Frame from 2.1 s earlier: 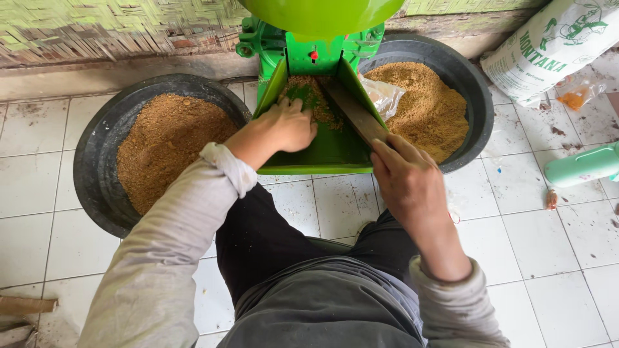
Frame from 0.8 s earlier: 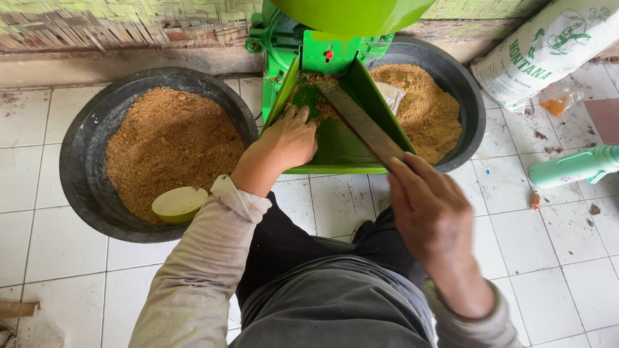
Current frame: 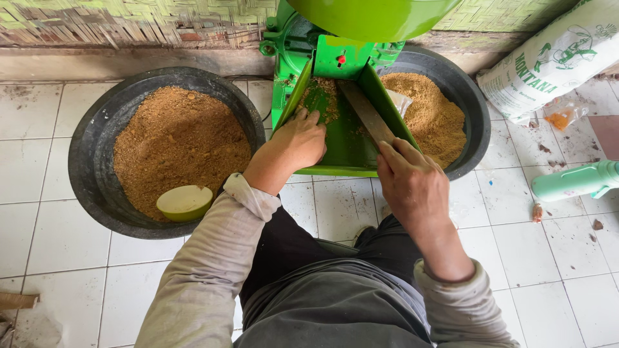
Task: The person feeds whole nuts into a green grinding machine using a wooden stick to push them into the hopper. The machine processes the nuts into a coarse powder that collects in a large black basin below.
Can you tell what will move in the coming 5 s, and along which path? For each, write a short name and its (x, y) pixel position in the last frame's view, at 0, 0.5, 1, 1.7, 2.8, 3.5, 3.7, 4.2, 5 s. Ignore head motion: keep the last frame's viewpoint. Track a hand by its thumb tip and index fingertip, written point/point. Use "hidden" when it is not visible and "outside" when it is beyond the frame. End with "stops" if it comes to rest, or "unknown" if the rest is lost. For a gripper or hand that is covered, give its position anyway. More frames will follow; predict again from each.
flat wooden stick: (372, 121) (370, 118) (404, 135) (426, 146) (451, 148) (447, 153) (451, 156) (431, 152) (391, 127)
left hand: (319, 144)/(314, 135) (318, 141)/(314, 135) (317, 140)/(310, 139) (316, 124)/(312, 120) (342, 133)/(314, 105) (341, 129)/(344, 100) (333, 159)/(329, 139) (328, 116)/(311, 117) (325, 99)/(329, 81)
right hand: (379, 156)/(383, 141) (374, 149)/(377, 132) (455, 176)/(463, 170) (491, 184)/(495, 184) (544, 210)/(537, 206) (543, 210)/(535, 210) (546, 215)/(540, 211) (473, 199)/(484, 194) (403, 162)/(409, 152)

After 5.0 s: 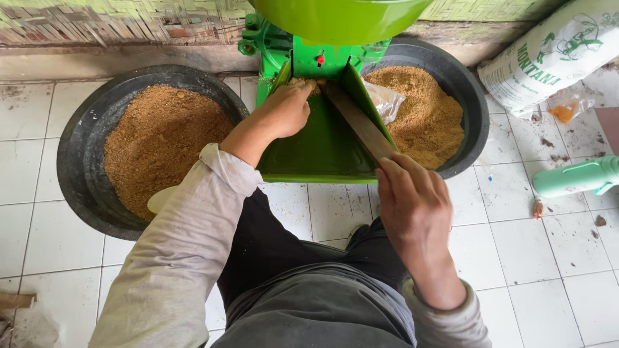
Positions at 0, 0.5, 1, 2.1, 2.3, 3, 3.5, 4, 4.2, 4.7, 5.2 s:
flat wooden stick: (368, 133) (371, 138) (327, 147) (328, 144) (320, 134) (323, 138) (314, 138) (343, 149) (348, 157) (349, 132) (358, 133)
left hand: (307, 100)/(312, 81) (292, 101)/(291, 86) (286, 106)/(284, 81) (287, 111)/(281, 77) (287, 109)/(282, 76) (286, 110)/(281, 75) (285, 110)/(280, 74) (286, 115)/(283, 81) (288, 115)/(286, 81) (290, 118)/(289, 83) (297, 124)/(296, 94)
right hand: (380, 170)/(386, 159) (390, 180)/(396, 169) (330, 180)/(336, 168) (334, 185)/(339, 173) (325, 175)/(331, 165) (324, 179)/(329, 166) (312, 180)/(315, 165) (355, 195)/(361, 184) (362, 198)/(368, 185) (357, 164)/(361, 149) (371, 167)/(376, 156)

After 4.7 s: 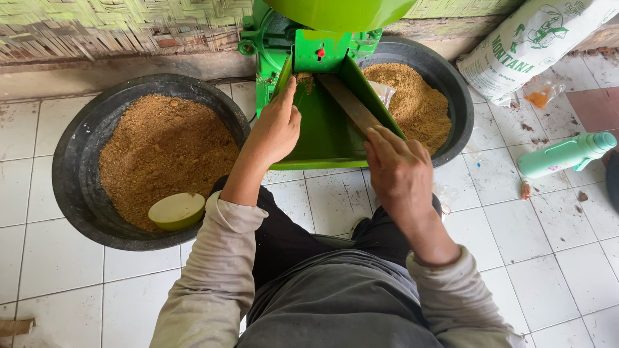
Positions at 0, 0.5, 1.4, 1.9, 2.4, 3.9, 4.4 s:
flat wooden stick: (358, 114) (366, 115) (342, 134) (346, 141) (327, 118) (366, 114) (350, 108)
handful of tan nuts: (305, 79) (305, 79) (305, 79) (305, 79) (317, 77) (304, 78) (304, 78)
left hand: (295, 110)/(291, 77) (302, 115)/(299, 87) (294, 105)/(293, 80) (280, 96)/(282, 70) (280, 94)/(279, 68) (289, 104)/(290, 76) (288, 102)/(289, 74)
right hand: (367, 144)/(370, 129) (381, 146)/(384, 135) (359, 168)/(363, 154) (362, 184)/(367, 171) (328, 155)/(332, 142) (378, 147)/(382, 132) (355, 140)/(358, 126)

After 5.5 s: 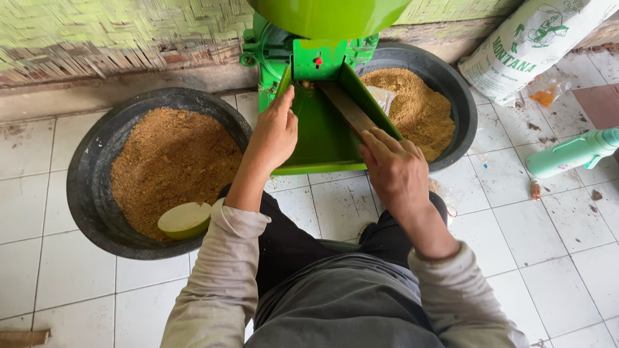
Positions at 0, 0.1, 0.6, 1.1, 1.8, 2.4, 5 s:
flat wooden stick: (352, 114) (356, 120) (402, 124) (466, 137) (485, 144) (432, 142) (375, 106)
left hand: (291, 111)/(291, 85) (291, 113)/(290, 86) (295, 111)/(292, 90) (355, 155)/(365, 151) (303, 110)/(304, 108) (343, 161)/(330, 115) unknown
right hand: (364, 147)/(366, 131) (374, 153)/(378, 141) (451, 147)/(458, 148) (572, 187)/(559, 190) (580, 201)/(561, 206) (469, 146)/(466, 150) (399, 106)/(394, 110)

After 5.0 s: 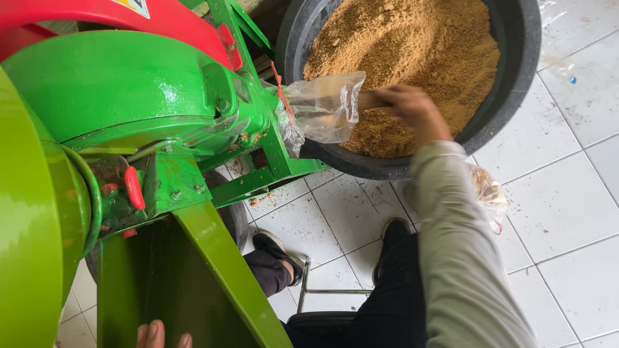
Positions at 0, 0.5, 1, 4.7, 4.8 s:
flat wooden stick: (340, 100) (322, 103) (334, 101) (454, 105) (447, 109)
right hand: (376, 88)/(374, 90) (340, 82)/(338, 89) (370, 83)/(370, 91) (447, 120)/(454, 132) (447, 129)/(456, 138)

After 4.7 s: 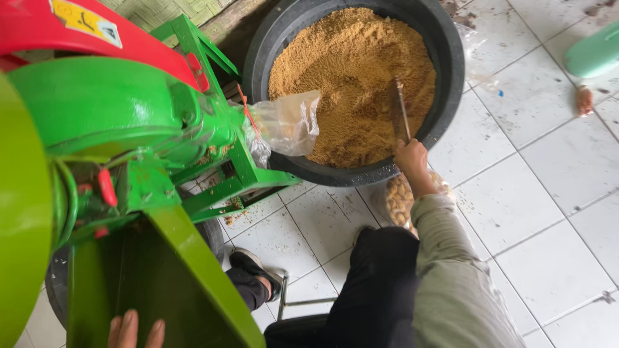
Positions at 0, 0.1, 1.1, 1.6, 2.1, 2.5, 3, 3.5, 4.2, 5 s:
flat wooden stick: (400, 116) (395, 119) (377, 152) (269, 305) outside (234, 345) (234, 345) (199, 335) (151, 323) (172, 283)
left hand: (184, 340)/(155, 313) (190, 345)/(159, 315) (198, 343)/(157, 309) (162, 314)/(114, 292) unknown
right hand: (396, 129)/(404, 139) (396, 137)/(406, 145) (383, 179)/(393, 180) outside/(409, 345) outside/(234, 347) outside outside/(87, 315) (123, 241)/(83, 236) outside/(133, 346) outside/(186, 320)

